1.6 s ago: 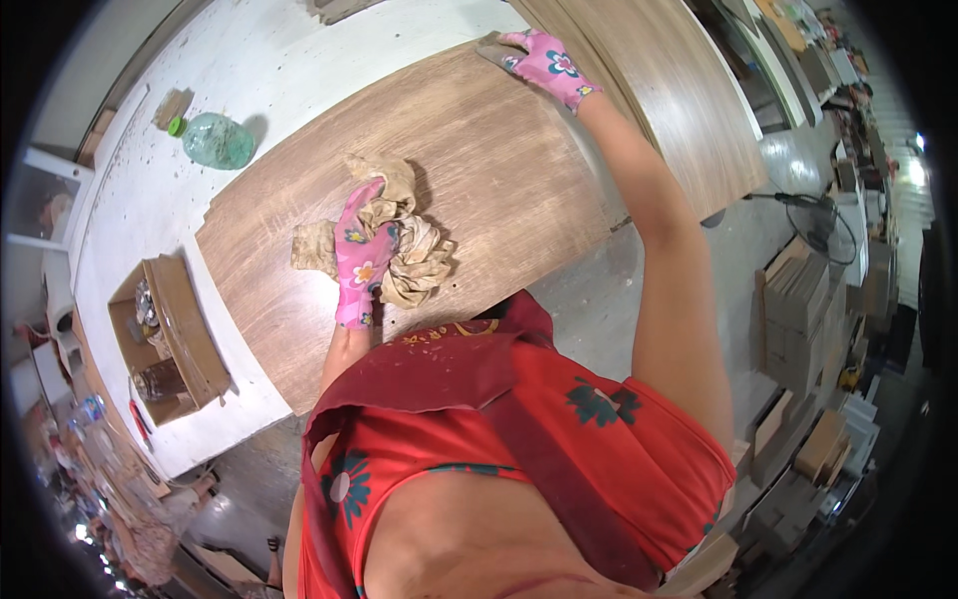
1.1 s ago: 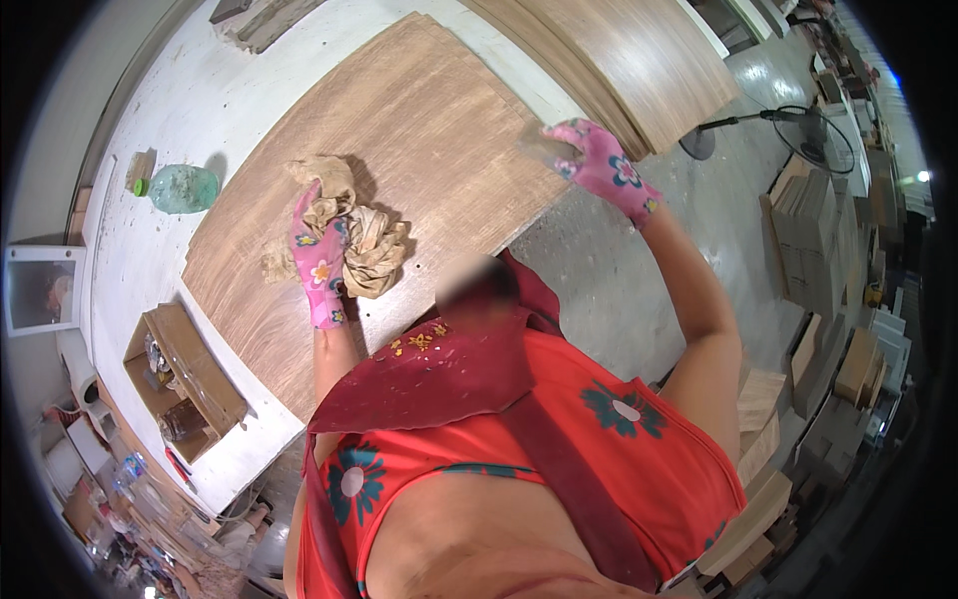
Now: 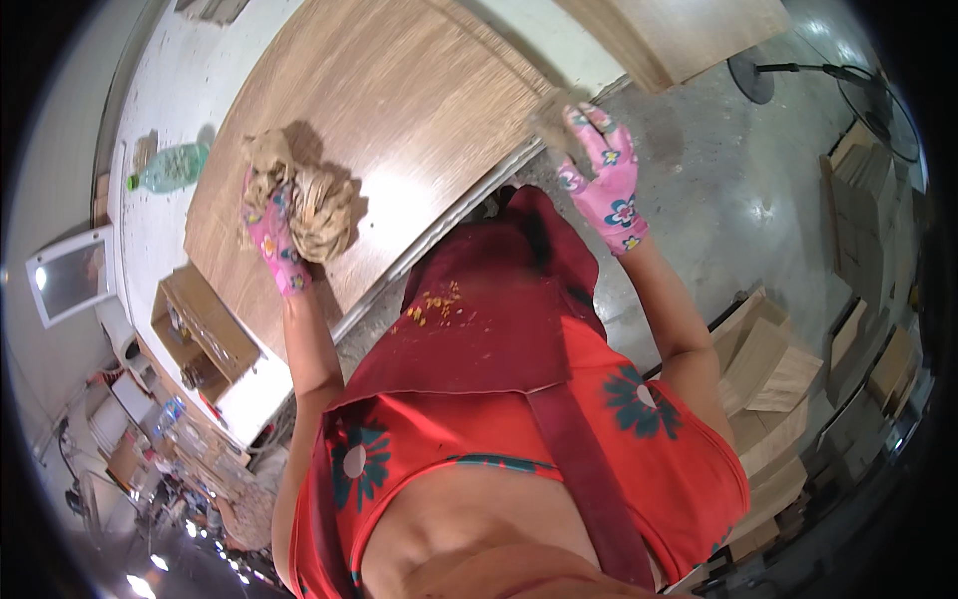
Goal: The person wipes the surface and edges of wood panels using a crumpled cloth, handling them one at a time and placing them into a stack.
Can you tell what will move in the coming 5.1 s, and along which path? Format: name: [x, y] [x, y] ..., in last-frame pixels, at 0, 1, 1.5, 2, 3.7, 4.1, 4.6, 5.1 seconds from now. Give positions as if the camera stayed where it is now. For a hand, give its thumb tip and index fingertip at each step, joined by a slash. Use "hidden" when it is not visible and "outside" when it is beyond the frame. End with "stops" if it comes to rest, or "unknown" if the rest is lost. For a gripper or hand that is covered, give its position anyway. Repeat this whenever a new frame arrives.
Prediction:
crumpled beige cloth: [307, 198] [274, 234] [261, 234] [253, 257] [473, 139] [457, 131] [313, 357] [307, 314]
small brown sanding block: [557, 123] [311, 353] [384, 267] [574, 111] [623, 153] [554, 45] [447, 52] [458, 19]
left hand: [285, 186]/[265, 167] [239, 223]/[219, 211] [240, 238]/[220, 224] [234, 248]/[213, 232] [481, 74]/[512, 79] [524, 163]/[537, 131] [310, 355]/[303, 346] [284, 330]/[269, 324]
right hand: [561, 158]/[565, 113] [329, 361]/[316, 355] [396, 286]/[381, 259] [592, 142]/[582, 99] [640, 165]/[637, 136] [556, 73]/[586, 40] [441, 49]/[435, 21] [449, 19]/outside

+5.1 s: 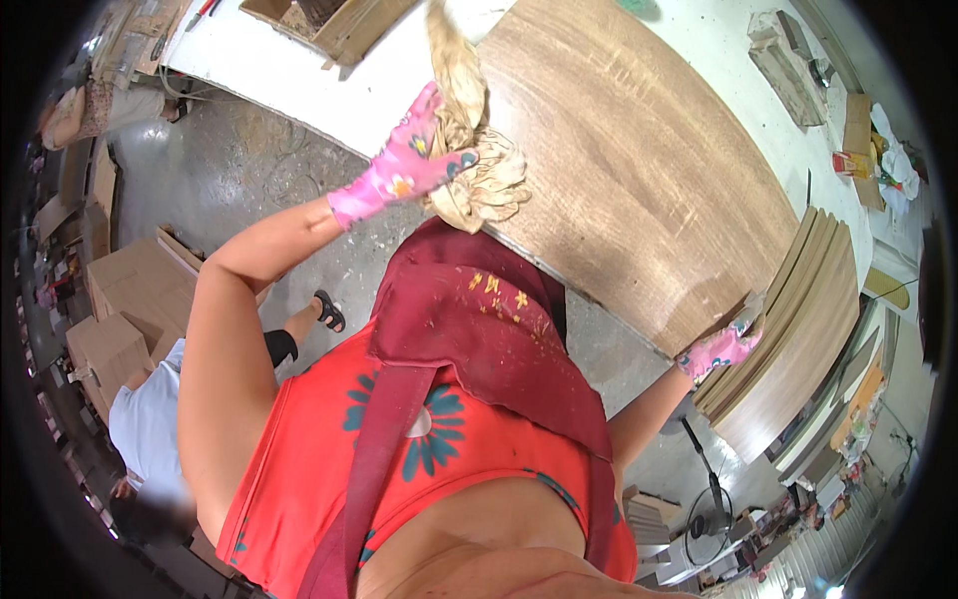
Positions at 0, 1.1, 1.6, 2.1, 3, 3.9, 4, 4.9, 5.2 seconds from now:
crumpled beige cloth: [476, 162] [616, 58] [753, 232] [706, 332] [666, 361] [531, 7] [541, 25] [395, 119] [397, 109]
small brown sanding block: [747, 311] [737, 310] [705, 284] [668, 319] [640, 315] [666, 298] [681, 300] [686, 357] [671, 370]
wood-grain panel: [629, 172] [618, 179] [626, 168] [626, 168] [626, 168] [626, 168] [626, 168] [618, 178] [628, 195]
left hand: [453, 134]/[434, 93] [633, 37]/[632, 17] [775, 227]/[786, 208] [710, 342]/[722, 352] [690, 350]/[700, 366] outside outside [380, 88]/[389, 80] [389, 83]/[408, 88]
right hand: [751, 311]/[762, 307] [728, 320]/[748, 316] [699, 304]/[726, 281] [668, 338]/[672, 299] [639, 337]/[646, 296] [678, 304]/[672, 275] [695, 293]/[692, 271] [686, 366]/[705, 363] [672, 377]/[687, 367]

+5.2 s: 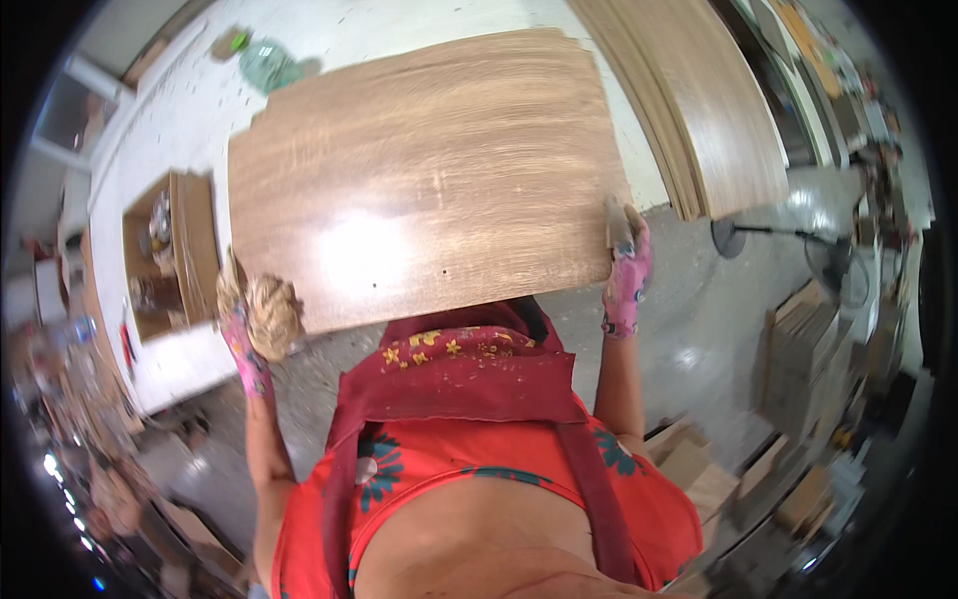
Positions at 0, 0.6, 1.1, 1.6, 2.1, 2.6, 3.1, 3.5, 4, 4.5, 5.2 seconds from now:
crumpled beige cloth: [266, 310] [297, 239] [572, 49] [658, 56] [442, 59] [414, 74] [509, 159] [452, 125] [514, 181] [519, 182] [526, 166]
small brown sanding block: [618, 225] [712, 273] [745, 314] [742, 236] [658, 203] [650, 162] [527, 112] [314, 341] [248, 143] [253, 208] [380, 73]
wood-grain panel: [427, 180] [537, 160] [703, 136] [714, 88] [653, 39] stops
left hand: [244, 304]/[260, 292] [285, 220]/[298, 204] [566, 40]/[562, 28] [662, 56]/[662, 36] [431, 41]/[419, 31] [387, 60]/[385, 65] [500, 147]/[491, 113] [424, 252]/[424, 221] [500, 124]/[494, 92] [520, 141]/[512, 108] [521, 157]/[521, 124]
right hand: [624, 228]/[627, 207] [714, 287]/[725, 273] [747, 327]/[751, 316] [734, 238]/[747, 240] [672, 199]/[684, 193] [658, 171]/[666, 162] [523, 118]/[524, 82] [333, 325]/[307, 336] [250, 157]/[245, 138] [265, 211]/[253, 202] [363, 83]/[370, 67]

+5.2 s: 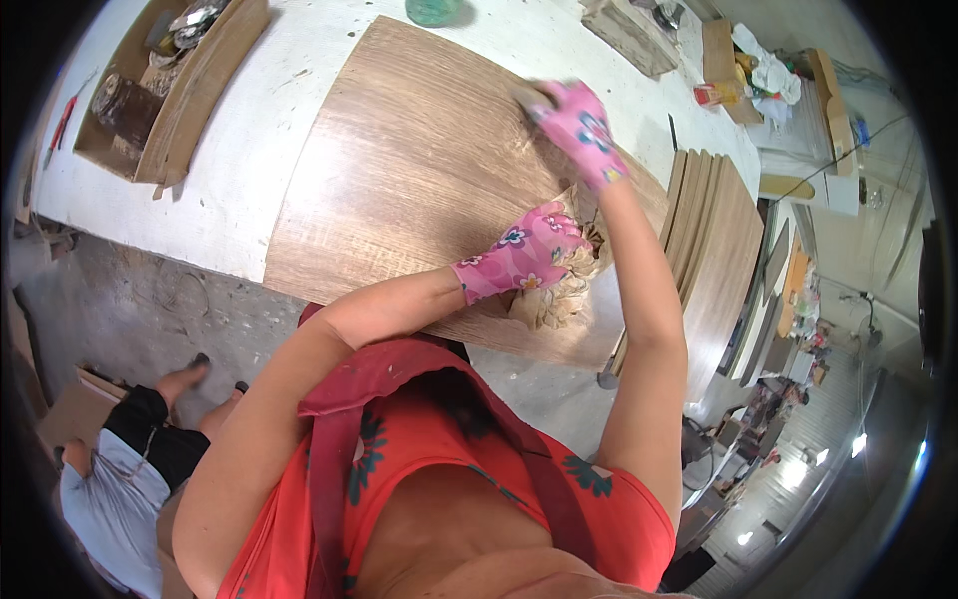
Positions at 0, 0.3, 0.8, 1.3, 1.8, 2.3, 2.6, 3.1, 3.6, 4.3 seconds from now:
crumpled beige cloth: [561, 282] [533, 295] [562, 263] [547, 263] [539, 253] [540, 228] [542, 237] [542, 253] [431, 167] [425, 177]
small brown sanding block: [533, 99] [430, 46] [677, 210] [638, 267] [589, 397] [477, 336] [607, 363] [498, 341] [446, 328] [474, 329]
left hand: [563, 270]/[587, 249] [539, 263]/[560, 242] [541, 260]/[572, 242] [533, 248]/[563, 229] [533, 232]/[558, 212] [537, 210]/[550, 190] [545, 223]/[556, 199] [556, 235]/[562, 202] [422, 111]/[437, 91] [426, 130]/[453, 100]
right hand: [515, 96]/[526, 80] [442, 68]/[448, 56] [678, 209]/[685, 203] [634, 277]/[647, 263] [582, 393]/[592, 384] [466, 352]/[500, 339] [593, 365]/[612, 360] [478, 354]/[512, 339] [450, 349]/[447, 329] [475, 342]/[473, 317]

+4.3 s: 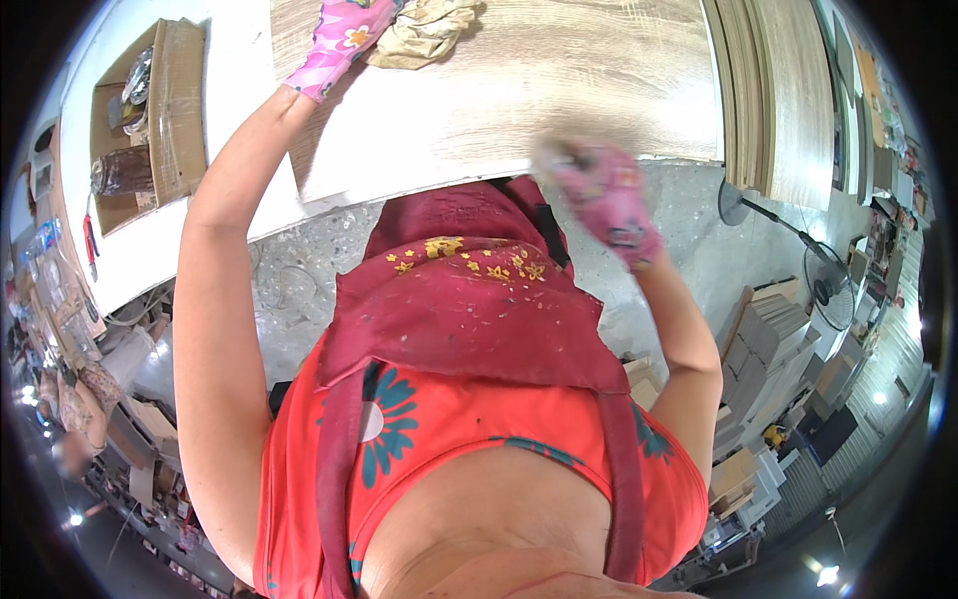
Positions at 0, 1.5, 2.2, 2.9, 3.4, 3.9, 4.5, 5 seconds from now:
crumpled beige cloth: [422, 30] [687, 166] [366, 128] [345, 164] outside outside [653, 92] [456, 91]
small brown sanding block: [554, 159] [788, 174] [706, 66] [707, 55] [698, 50] [706, 53] [736, 84] [708, 45]
wood-grain panel: [501, 82] [501, 82] [501, 82] [501, 82] [485, 46] [479, 44] [470, 36] [470, 36]
left hand: outside [722, 178]/[739, 166] [332, 123]/[333, 100] [326, 168]/[287, 135] outside outside [663, 83]/[694, 81] [425, 71]/[412, 26]
right hand: [562, 173]/[548, 146] [785, 186]/[799, 182] [710, 63]/[716, 54] [712, 65]/[726, 55] [699, 68]/[716, 49] [708, 67]/[724, 53] [742, 91]/[749, 89] [715, 52]/[718, 42]

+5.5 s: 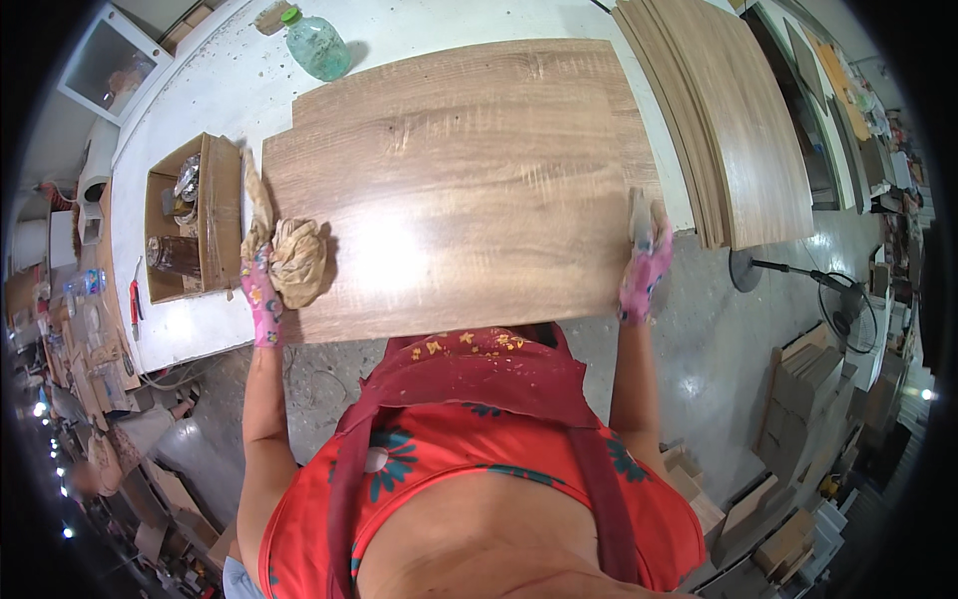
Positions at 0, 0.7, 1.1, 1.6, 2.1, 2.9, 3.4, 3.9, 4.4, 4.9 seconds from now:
crumpled beige cloth: [292, 255] [205, 205] [203, 227] [270, 357] [351, 257] [357, 216] [476, 202] [473, 181] [469, 212] [474, 192]
small brown sanding block: [641, 217] [727, 183] [804, 111] [735, 200] [690, 176] [604, 140] [489, 108] [305, 326] [284, 115] [270, 178]
wood-grain panel: [449, 217] [453, 136] [430, 114] [453, 213] [471, 159] [441, 178] [342, 242] stops
left hand: [259, 247]/[265, 237] [196, 213]/[190, 194] [188, 206]/[177, 192] [279, 340]/[265, 328] [322, 245]/[303, 202] [368, 195]/[353, 160] [481, 164]/[471, 139] [500, 157]/[489, 134] [489, 170]/[473, 140] [495, 160]/[485, 130]
right hand: [644, 230]/[659, 209] [740, 210]/[741, 189] [827, 150]/[807, 105] [752, 226]/[736, 191] [668, 149]/[656, 127] [614, 134]/[610, 115] [497, 107]/[485, 91] [321, 325]/[299, 319] [285, 122]/[283, 101] [273, 182]/[268, 167]

